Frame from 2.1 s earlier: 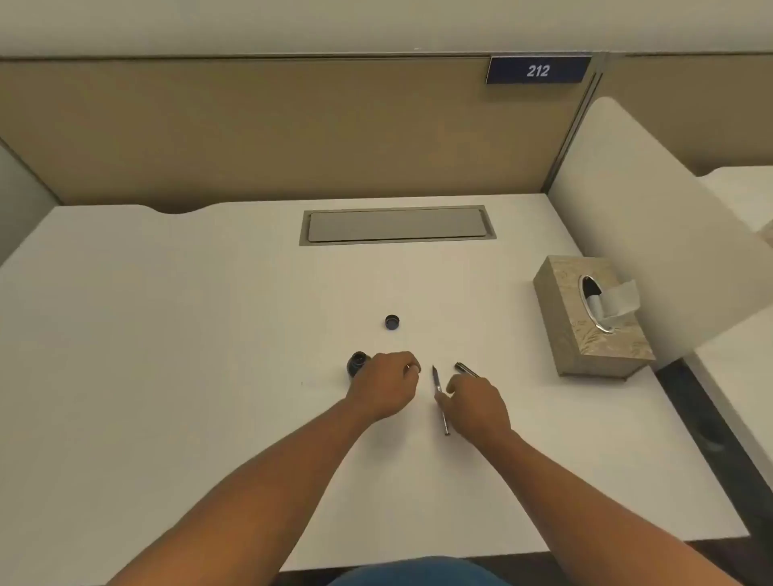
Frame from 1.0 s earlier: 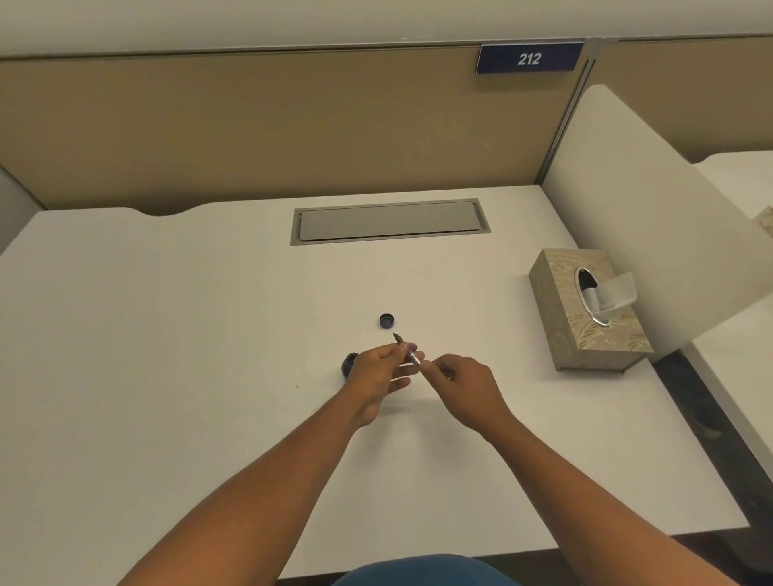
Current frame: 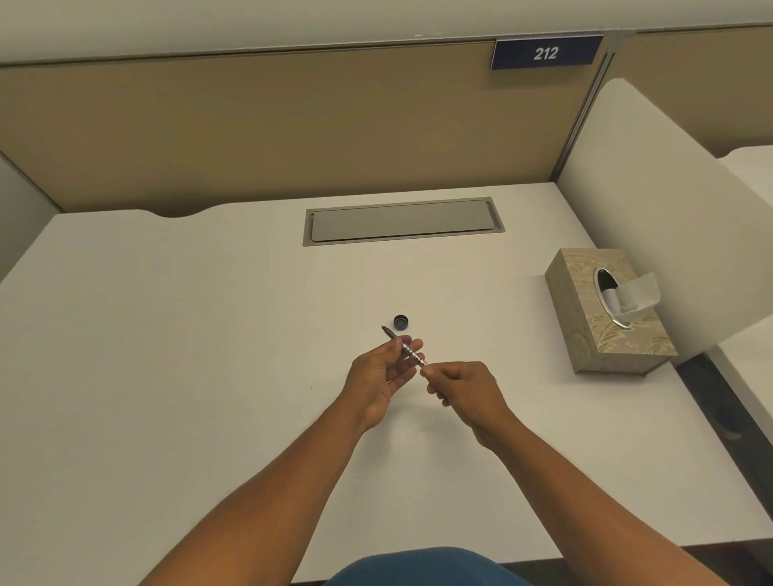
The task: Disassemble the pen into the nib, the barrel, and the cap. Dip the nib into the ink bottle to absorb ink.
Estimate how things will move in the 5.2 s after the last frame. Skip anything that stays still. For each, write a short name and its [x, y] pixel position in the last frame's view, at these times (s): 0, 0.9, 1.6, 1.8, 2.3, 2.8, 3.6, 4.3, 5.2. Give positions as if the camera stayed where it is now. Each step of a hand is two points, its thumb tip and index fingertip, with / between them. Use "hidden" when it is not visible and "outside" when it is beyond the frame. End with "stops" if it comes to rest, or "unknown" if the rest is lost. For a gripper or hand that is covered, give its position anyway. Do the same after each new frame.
pen nib section with red-tipped ink converter: [395, 337] [401, 342] [404, 347] [402, 346] [404, 349] [404, 350] [396, 360] [401, 383] [401, 399]
silver pen barrel: [417, 360] [424, 366] [426, 371] [424, 370] [427, 377] [424, 376] [433, 399] [460, 393] [464, 396]
left hand: [400, 344]/[412, 342] [405, 344]/[417, 345] [409, 347]/[421, 349] [407, 349]/[419, 350] [408, 351]/[421, 353] [406, 353]/[420, 355] [392, 353]/[405, 355] [390, 371]/[404, 372] [389, 382]/[403, 384]
right hand: [425, 366]/[419, 378] [430, 370]/[428, 378] [432, 371]/[425, 381] [425, 373]/[428, 375] [430, 372]/[420, 388] [428, 379]/[427, 387] [435, 410]/[434, 411] [467, 401]/[468, 404] [460, 397]/[470, 398]

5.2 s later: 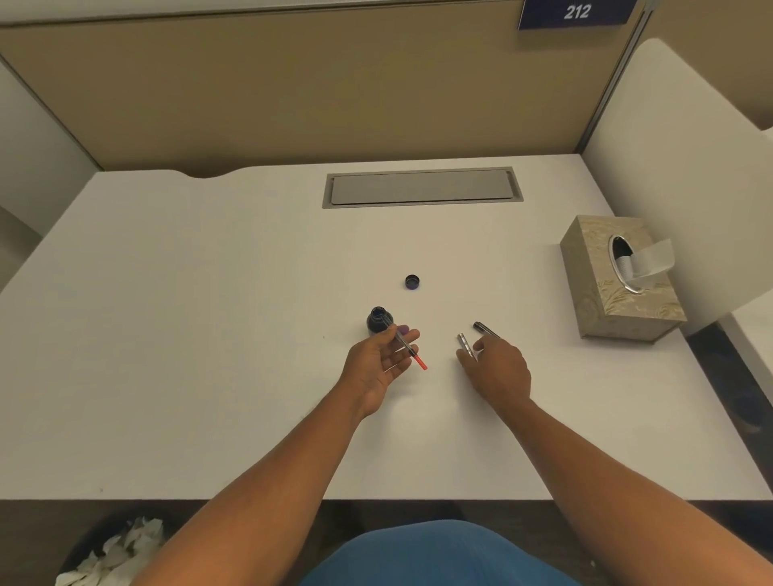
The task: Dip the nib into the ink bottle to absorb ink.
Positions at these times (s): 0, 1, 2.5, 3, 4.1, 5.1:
pen nib section with red-tipped ink converter: [406, 344] [401, 301] [378, 297] stops
left hand: [395, 327]/[408, 331] [348, 303]/[360, 310] [377, 305]/[385, 299] stops
right hand: [464, 349]/[473, 352] [423, 301]/[418, 305] [373, 284]/[390, 295] [374, 284]/[373, 288] [375, 287]/[374, 283] [388, 293]/[384, 296]

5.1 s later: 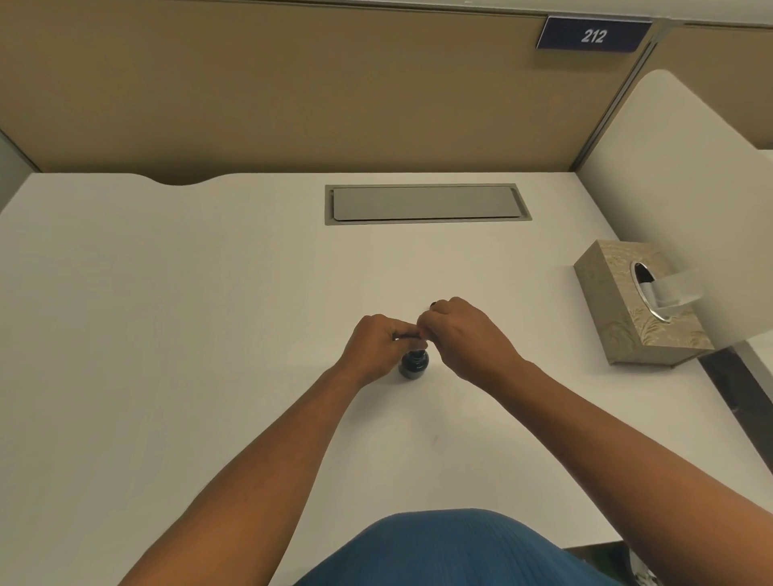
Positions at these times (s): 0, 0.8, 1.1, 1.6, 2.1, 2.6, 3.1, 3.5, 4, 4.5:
right hand: [435, 333]/[432, 337] [433, 340]/[434, 344] [434, 347]/[443, 348] [436, 339]/[436, 344] [436, 337]/[435, 341] [429, 331]/[422, 326] [421, 330]/[429, 330] [431, 335]/[432, 337] [427, 339]/[420, 337] [425, 337]/[423, 336]

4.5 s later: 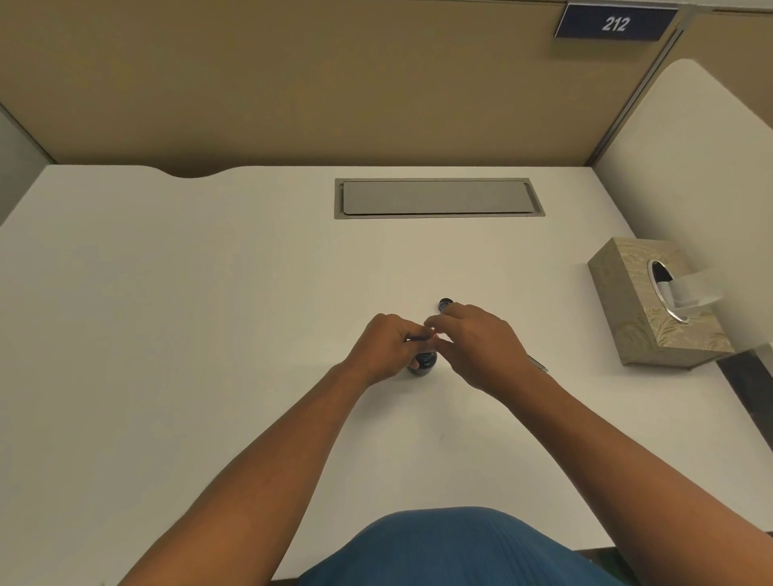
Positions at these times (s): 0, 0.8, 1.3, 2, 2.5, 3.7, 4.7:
pen nib section with red-tipped ink converter: [431, 336] [432, 338] [432, 337] [433, 338] [429, 336] [456, 339] [458, 343]
left hand: [432, 344]/[436, 344] [428, 344]/[438, 340] [430, 344]/[439, 341] [429, 345]/[437, 346] [427, 344]/[437, 342] [378, 318]/[386, 313] [371, 315]/[382, 313]
right hand: [433, 334]/[432, 333] [435, 328]/[446, 335] [445, 334]/[443, 337] [438, 330]/[451, 339] [437, 336]/[445, 343] [485, 335]/[480, 334] [492, 341]/[486, 348]

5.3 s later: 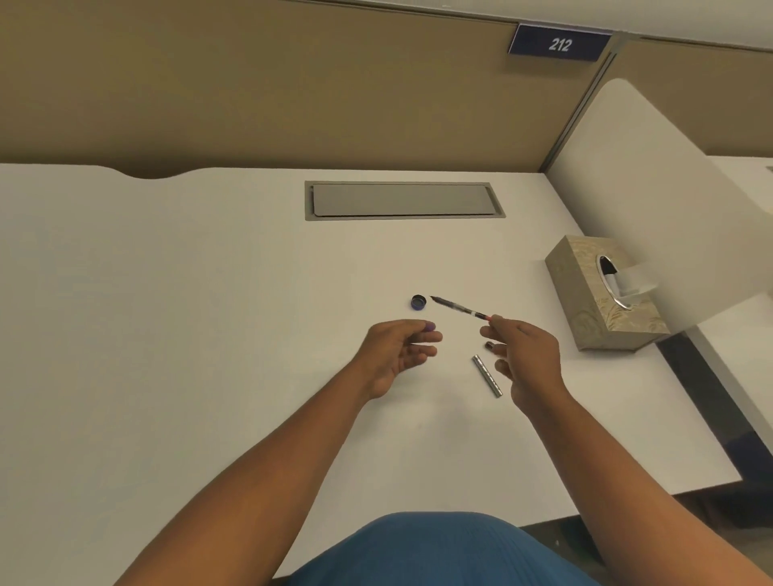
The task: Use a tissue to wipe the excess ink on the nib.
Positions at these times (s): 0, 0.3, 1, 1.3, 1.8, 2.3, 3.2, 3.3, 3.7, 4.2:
pen nib section with red-tipped ink converter: [460, 308] [468, 306] [501, 293] [520, 285] [534, 285] [522, 285] [493, 279] [489, 280] [482, 284] [493, 296]
white tissue: [634, 282] [634, 282] [634, 282] [638, 274] [621, 287] [643, 257] [534, 245] [513, 255] [485, 279] [496, 296]
left hand: [421, 324]/[434, 328] [463, 321]/[468, 319] [504, 292]/[504, 293] [523, 284]/[524, 284] [538, 283]/[538, 284] [526, 284]/[526, 285] [496, 279]/[499, 278] [492, 280]/[496, 279] [487, 284]/[488, 283] [497, 293]/[498, 294]
right hand: [495, 318]/[487, 325] [496, 324]/[488, 326] [564, 309]/[555, 319] [635, 273]/[628, 279] [637, 289]/[643, 283] [687, 236]/[682, 240] [585, 233]/[578, 235] [569, 243]/[564, 246] [512, 288]/[501, 281] [506, 298]/[502, 296]

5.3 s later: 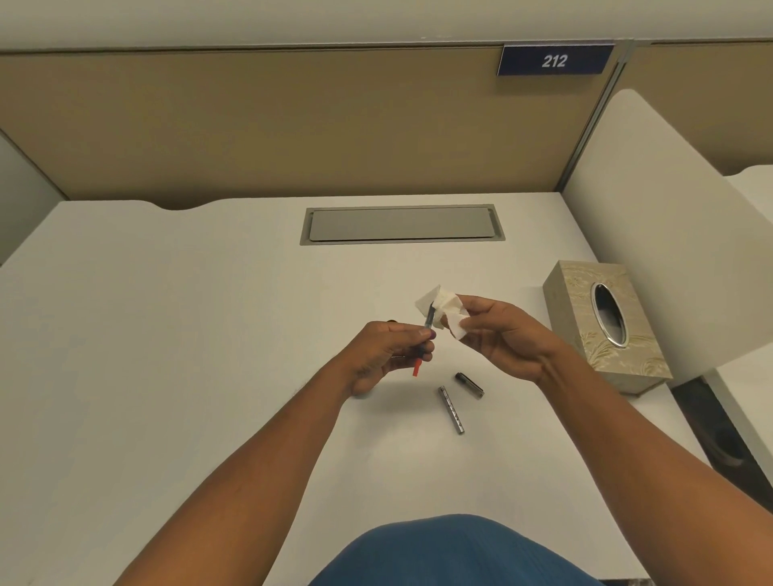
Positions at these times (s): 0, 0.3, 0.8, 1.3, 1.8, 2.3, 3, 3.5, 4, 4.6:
pen nib section with red-tipped ink converter: [425, 338] [427, 342] [423, 342] [418, 338] [411, 346] [413, 352] [401, 354] [401, 352] [402, 361] [399, 354]
white tissue: [444, 311] [437, 311] [433, 312] [435, 314] [426, 320] [424, 320] [428, 311] [426, 321] [408, 322] [407, 319]
left hand: [427, 334]/[434, 338] [431, 335]/[437, 340] [425, 337]/[433, 342] [418, 335]/[428, 340] [413, 343]/[419, 349] [417, 345]/[422, 351] [406, 341]/[413, 346] [404, 350]/[407, 357] [406, 350]/[411, 357] [405, 346]/[406, 349]
right hand: [458, 327]/[436, 308] [446, 311]/[435, 307] [441, 306]/[431, 307] [443, 306]/[437, 308] [435, 312]/[423, 314] [427, 312]/[423, 315] [437, 305]/[433, 305] [432, 314]/[432, 311] [415, 327]/[408, 323] [416, 318]/[416, 324]

